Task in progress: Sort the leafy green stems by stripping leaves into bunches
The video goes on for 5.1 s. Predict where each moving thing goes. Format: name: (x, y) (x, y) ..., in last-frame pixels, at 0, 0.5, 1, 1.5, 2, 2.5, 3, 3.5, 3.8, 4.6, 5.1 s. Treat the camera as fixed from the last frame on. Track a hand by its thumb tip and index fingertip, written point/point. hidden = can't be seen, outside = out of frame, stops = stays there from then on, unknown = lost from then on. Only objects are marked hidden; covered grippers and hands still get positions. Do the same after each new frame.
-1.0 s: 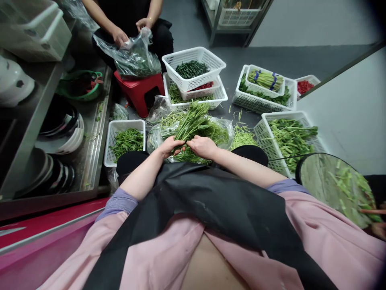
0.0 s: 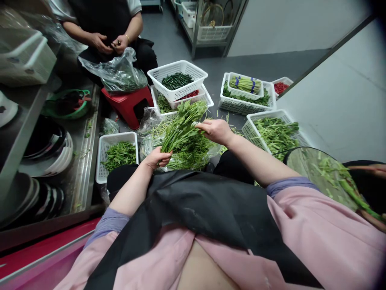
bunch of leafy green stems: (180, 130) (180, 130) (171, 123) (178, 127) (181, 131) (182, 131) (185, 135) (186, 133) (184, 133) (183, 154) (184, 125)
handful of stripped green leaves: hidden hidden (211, 141) (210, 127) (193, 145) (221, 125) (182, 155) (207, 136) (199, 146) (107, 154) hidden
left hand: (172, 155)/(169, 155) (171, 157)/(169, 156) (171, 148)/(166, 149) (174, 152)/(169, 152) (177, 154)/(172, 154) (178, 154)/(173, 154) (179, 156)/(175, 156) (180, 155)/(176, 155) (178, 153)/(174, 153) (179, 152)/(177, 150) (177, 147)/(175, 149)
right hand: (202, 130)/(197, 128) (200, 131)/(197, 132) (201, 140)/(203, 141) (202, 129)/(203, 128) (190, 153)/(192, 154) (212, 125)/(209, 126) (184, 158)/(185, 160) (200, 138)/(202, 139) (195, 148)/(195, 148) (102, 136)/(111, 137) (193, 134)/(197, 141)

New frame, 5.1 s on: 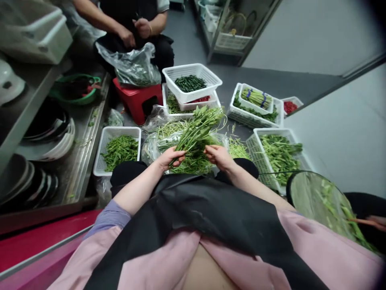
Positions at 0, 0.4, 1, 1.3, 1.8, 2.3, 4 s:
bunch of leafy green stems: (196, 131) (199, 133) (192, 133) (196, 130) (194, 131) (199, 134) (189, 127)
left hand: (186, 153)/(183, 154) (190, 153)/(188, 152) (183, 156)/(181, 152) (183, 156)/(180, 152) (182, 155)/(179, 151) (185, 159)/(181, 154) (172, 155)/(171, 154)
right hand: (205, 142)/(206, 149) (206, 153)/(207, 152) (210, 153)/(210, 150) (224, 145)/(224, 142) (231, 143)/(230, 143) (239, 140)/(240, 145) (219, 121)/(221, 113)

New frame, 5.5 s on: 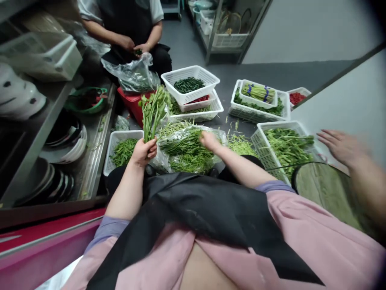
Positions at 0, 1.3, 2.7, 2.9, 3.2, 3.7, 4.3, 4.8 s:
bunch of leafy green stems: (153, 115) (175, 120) (179, 123) (180, 124) (182, 126) (185, 125) (182, 124) (205, 136)
left hand: (161, 140)/(158, 141) (173, 146)/(172, 144) (177, 147)/(172, 145) (177, 149)/(172, 147) (179, 150)/(174, 148) (183, 150)/(178, 149) (181, 145)/(178, 147) (199, 153)/(190, 154)
right hand: (203, 138)/(202, 139) (205, 135)/(204, 137) (206, 140)/(204, 142) (208, 135)/(205, 137) (188, 152)/(185, 150) unknown

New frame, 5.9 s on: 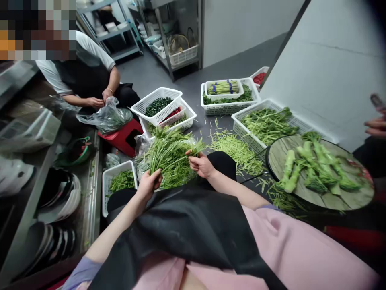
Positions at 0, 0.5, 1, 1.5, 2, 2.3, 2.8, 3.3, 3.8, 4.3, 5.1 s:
bunch of leafy green stems: (164, 151) (159, 148) (149, 156) (114, 162) (130, 160) (133, 160) (134, 155) (143, 149) (147, 148) (151, 149) (153, 150)
handful of stripped green leaves: hidden (205, 149) (202, 134) hidden hidden hidden (189, 139) (174, 155) (181, 154) (178, 158) (186, 168)
left hand: (163, 170)/(158, 176) (158, 173)/(152, 176) (146, 179)/(141, 182) (119, 183)/(117, 189) (132, 186)/(129, 190) (134, 185)/(130, 190) (135, 180)/(131, 183) (141, 175)/(136, 178) (145, 173)/(138, 175) (147, 173)/(140, 175) (149, 178)/(143, 178)
right hand: (188, 158)/(186, 154) (197, 149)/(195, 146) (195, 138)/(193, 140) (193, 153)/(192, 153) (163, 146)/(165, 150) (177, 134)/(180, 140) (181, 143)/(179, 142) (175, 160)/(173, 159) (177, 160)/(178, 162) (176, 164)/(175, 165) (174, 167)/(173, 170)

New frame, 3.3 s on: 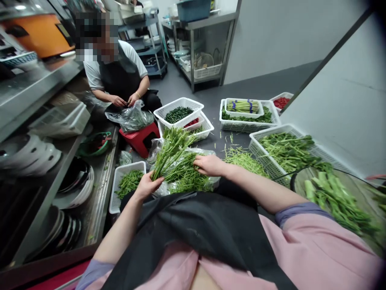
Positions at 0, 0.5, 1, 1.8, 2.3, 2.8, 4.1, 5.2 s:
bunch of leafy green stems: (170, 153) (174, 152) (178, 155) (179, 156) (155, 148) (163, 152) (181, 163) (176, 162)
handful of stripped green leaves: (197, 164) (206, 164) (202, 168) (209, 179) (203, 176) (201, 165) (211, 158) hidden
left hand: (166, 177)/(158, 180) (169, 177)/(161, 176) (172, 176)/(163, 177) (173, 182)/(165, 180) (153, 177)/(148, 178) (160, 179)/(154, 181) (171, 182)/(164, 183) (173, 180)/(169, 179)
right hand: (197, 169)/(195, 167) (202, 170)/(201, 171) (200, 173)/(197, 173) (197, 176)/(195, 179) (202, 181)/(200, 177) (193, 162)/(195, 167) (202, 157)/(204, 157) (189, 176)/(192, 179)

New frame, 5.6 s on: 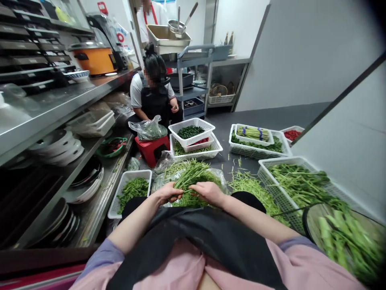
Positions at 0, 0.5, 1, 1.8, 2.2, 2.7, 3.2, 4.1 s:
bunch of leafy green stems: (190, 176) (192, 181) (185, 162) (185, 159) (184, 165) (172, 149) (183, 180) (185, 181)
handful of stripped green leaves: hidden hidden hidden (196, 187) (193, 194) (206, 189) (212, 193) (221, 200)
left hand: (185, 193)/(181, 193) (184, 193)/(181, 193) (186, 182)/(179, 184) (190, 180)/(185, 182) (191, 183)/(186, 185) (184, 181)/(178, 182) (185, 201)/(178, 199) (184, 200)/(178, 199)
right hand: (195, 191)/(194, 190) (195, 197)/(193, 194) (197, 195)/(193, 190) (192, 190)/(194, 195) (190, 195)/(191, 196) (203, 186)/(206, 190) unknown

